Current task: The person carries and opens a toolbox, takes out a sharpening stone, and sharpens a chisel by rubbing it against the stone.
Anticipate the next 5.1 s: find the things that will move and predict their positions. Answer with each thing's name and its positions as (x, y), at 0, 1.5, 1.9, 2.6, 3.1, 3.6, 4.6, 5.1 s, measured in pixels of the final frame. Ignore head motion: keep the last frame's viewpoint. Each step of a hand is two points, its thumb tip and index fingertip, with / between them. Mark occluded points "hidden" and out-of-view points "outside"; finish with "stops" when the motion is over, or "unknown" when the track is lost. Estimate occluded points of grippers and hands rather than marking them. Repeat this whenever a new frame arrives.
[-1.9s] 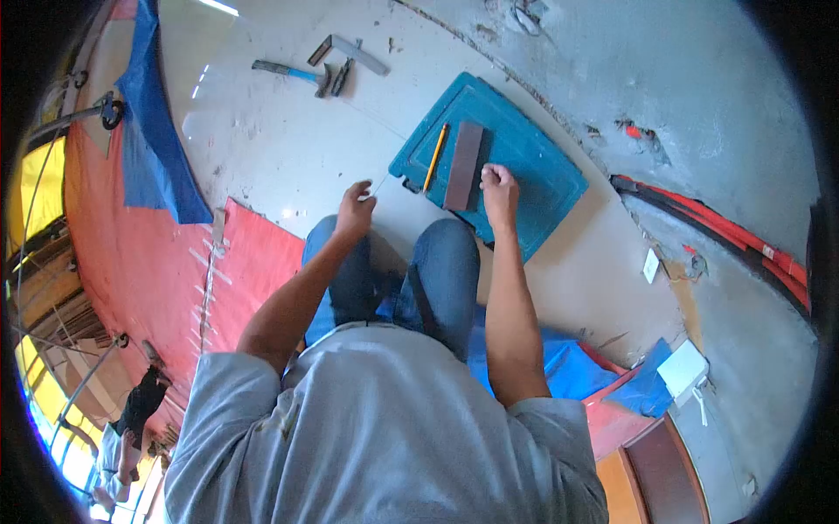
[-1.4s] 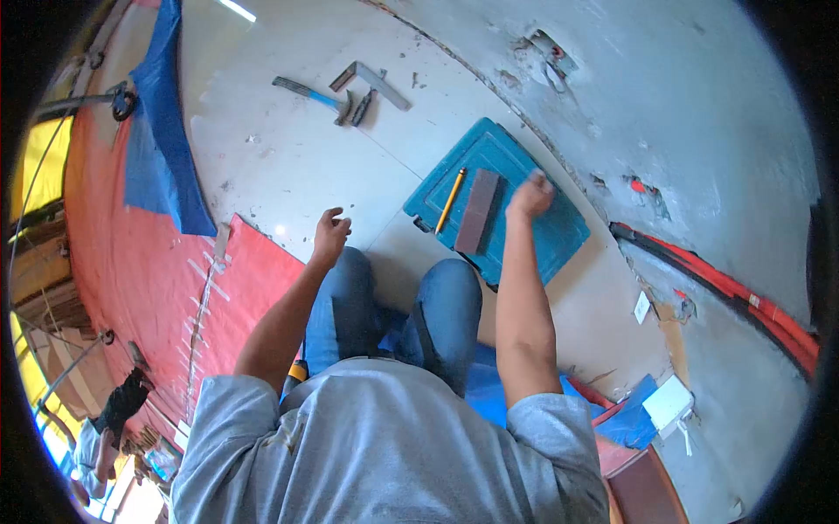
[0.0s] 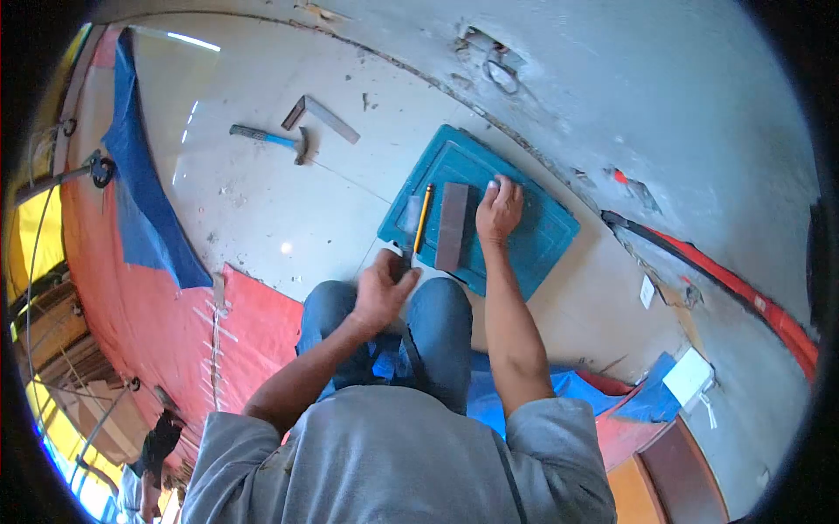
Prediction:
chisel with dark handle: (408, 242) (450, 263) (451, 259) (454, 237) (492, 262) (499, 249) (465, 271) (471, 247)
rectangular sharpening stone: (452, 228) (452, 228) (452, 228) (452, 228) (459, 177) (486, 241) (508, 280) (508, 280)
left hand: (416, 271)/(399, 267) (442, 280)/(453, 249) (443, 287)/(456, 249) (442, 265)/(457, 218) (469, 221)/(455, 178) (475, 263)/(470, 242) (454, 300)/(474, 257) (460, 273)/(479, 227)
right hand: (493, 183)/(500, 180) (452, 259)/(458, 238) (452, 260)/(459, 238) (453, 234)/(464, 214) (486, 271)/(496, 252) (497, 263)/(503, 244) (468, 266)/(478, 247) (475, 239)/(478, 220)

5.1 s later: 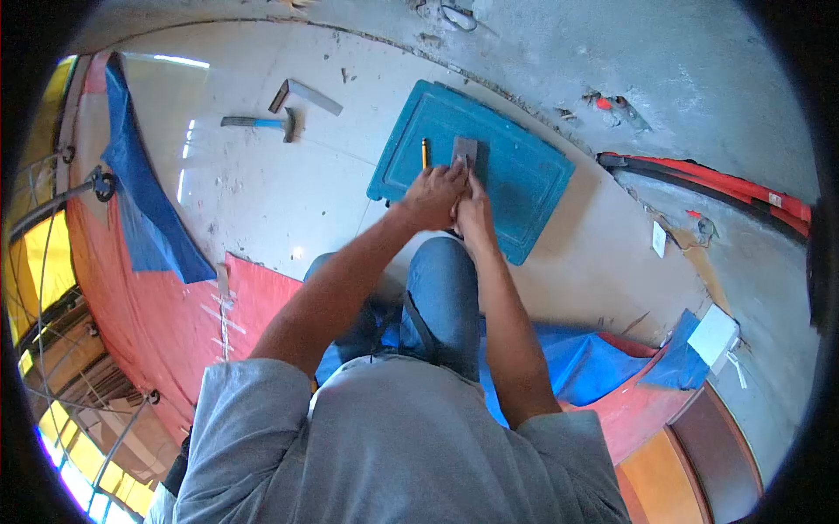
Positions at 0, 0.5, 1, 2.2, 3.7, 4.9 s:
chisel with dark handle: (460, 190) (462, 182) (458, 214) (462, 209) (467, 185) (464, 195)
left hand: (453, 219)/(465, 168) (452, 214)/(464, 160) (450, 238)/(464, 182) (458, 240)/(468, 187) (463, 210)/(477, 158) (457, 222)/(473, 167)
right hand: (462, 180)/(465, 163) (459, 184)/(459, 172) (457, 202)/(463, 184) (468, 198)/(472, 180) (469, 177)/(471, 161) (469, 188)/(471, 167)

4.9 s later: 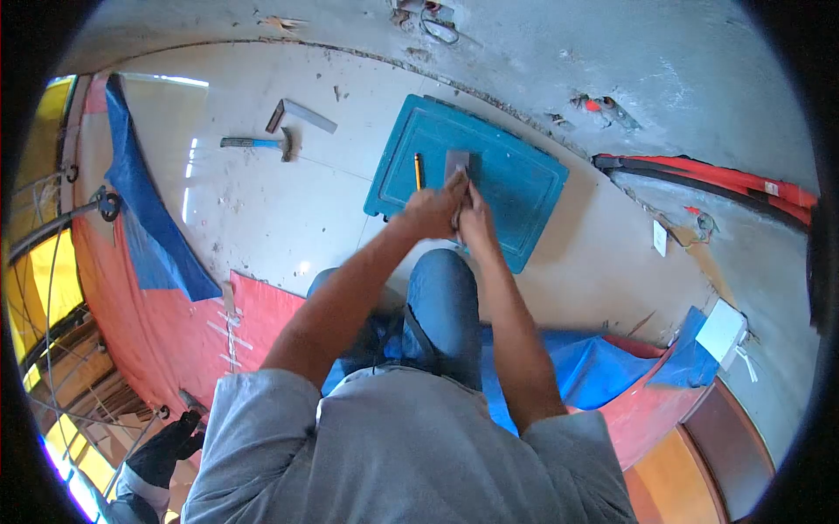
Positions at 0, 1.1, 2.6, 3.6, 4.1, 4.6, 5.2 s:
chisel with dark handle: (458, 207) (454, 239) (453, 199) (447, 239) (448, 224) (452, 196) (453, 228)
left hand: (452, 234)/(465, 179) (450, 263)/(461, 212) (447, 225)/(456, 172) (444, 270)/(455, 211) (444, 250)/(456, 197) (447, 227)/(455, 172) (449, 255)/(459, 203)
right hand: (462, 199)/(464, 179) (459, 224)/(464, 203) (455, 186)/(457, 173) (453, 219)/(460, 197) (456, 212)/(462, 189) (456, 186)/(458, 173) (460, 220)/(464, 198)

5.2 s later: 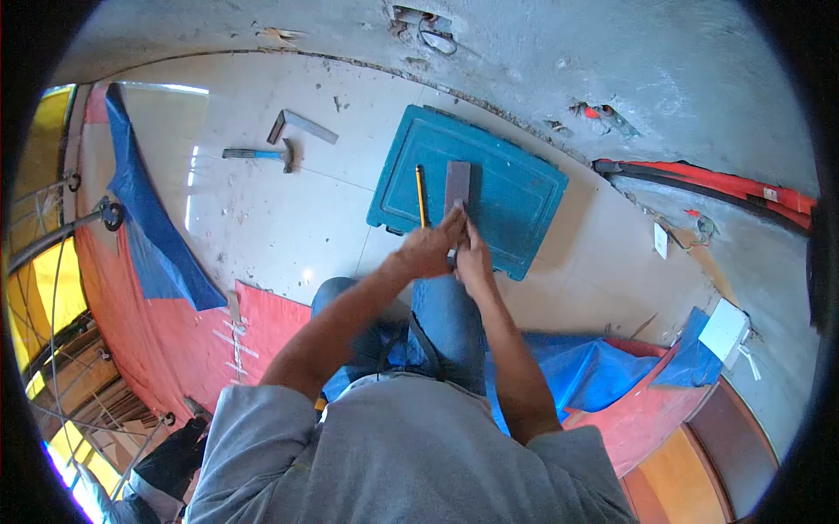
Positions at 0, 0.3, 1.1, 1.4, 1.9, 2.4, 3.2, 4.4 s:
chisel with dark handle: (455, 238) (461, 204) (461, 201) (457, 228) (457, 209) (460, 202) (455, 207) (456, 235)
left hand: (452, 265)/(460, 214) (458, 231)/(469, 177) (457, 231)/(467, 174) (451, 259)/(460, 202) (451, 239)/(457, 185) (456, 225)/(466, 172) (450, 237)/(458, 178) (455, 263)/(462, 206)
right hand: (461, 230)/(465, 208) (464, 201)/(466, 186) (465, 199)/(467, 185) (461, 218)/(467, 197) (463, 199)/(465, 182) (458, 208)/(462, 184) (456, 200)/(458, 186) (460, 227)/(465, 208)

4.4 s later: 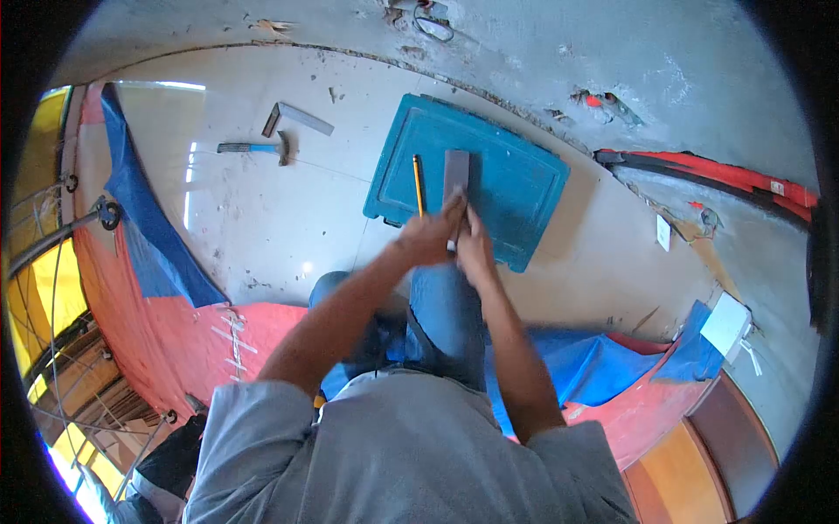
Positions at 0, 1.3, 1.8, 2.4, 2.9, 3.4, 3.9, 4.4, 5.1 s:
chisel with dark handle: (455, 227) (474, 219) (472, 203) (477, 187) (475, 167) (472, 185) (471, 210) (476, 207) (472, 202)
left hand: (454, 255)/(461, 196) (456, 254)/(465, 213) (464, 233)/(464, 198) (473, 227)/(465, 186) (474, 195)/(468, 156) (470, 211)/(462, 178) (469, 229)/(462, 190) (471, 235)/(470, 196) (467, 227)/(463, 191)
right hand: (459, 218)/(464, 199) (479, 235)/(481, 214) (481, 225)/(479, 204) (484, 209)/(479, 188) (478, 179)/(477, 159) (481, 200)/(478, 183) (481, 220)/(477, 204) (478, 225)/(477, 210) (478, 217)/(476, 199)

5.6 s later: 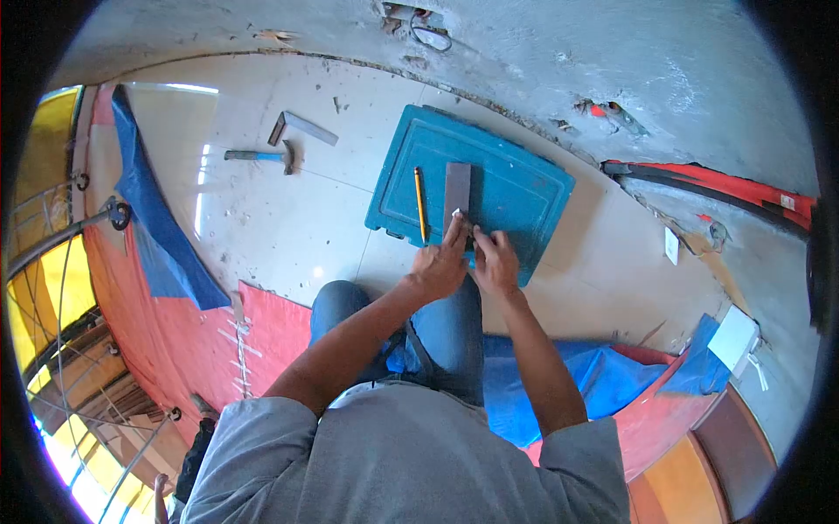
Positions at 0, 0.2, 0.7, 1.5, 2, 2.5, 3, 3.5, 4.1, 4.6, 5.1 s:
chisel with dark handle: (471, 231) (475, 181) (472, 195) (475, 186) (474, 218) (475, 213) (477, 182) (429, 264) (369, 348) (374, 342) (397, 327)
left hand: (464, 259)/(464, 221) (467, 209)/(467, 175) (464, 220)/(465, 184) (472, 215)/(469, 177) (466, 243)/(466, 206) (466, 245)/(468, 207) (467, 208)/(468, 172) (404, 209)/(415, 212) (333, 302)/(344, 260) (346, 294)/(352, 258) (378, 280)/(386, 255)
right hand: (480, 238)/(477, 221) (479, 199)/(478, 180) (478, 211)/(475, 189) (483, 204)/(480, 182) (486, 231)/(481, 212) (484, 229)/(481, 210) (482, 202)/(479, 181) (440, 245)/(421, 246) (371, 333)/(352, 334) (374, 330)/(354, 334) (402, 313)/(381, 318)

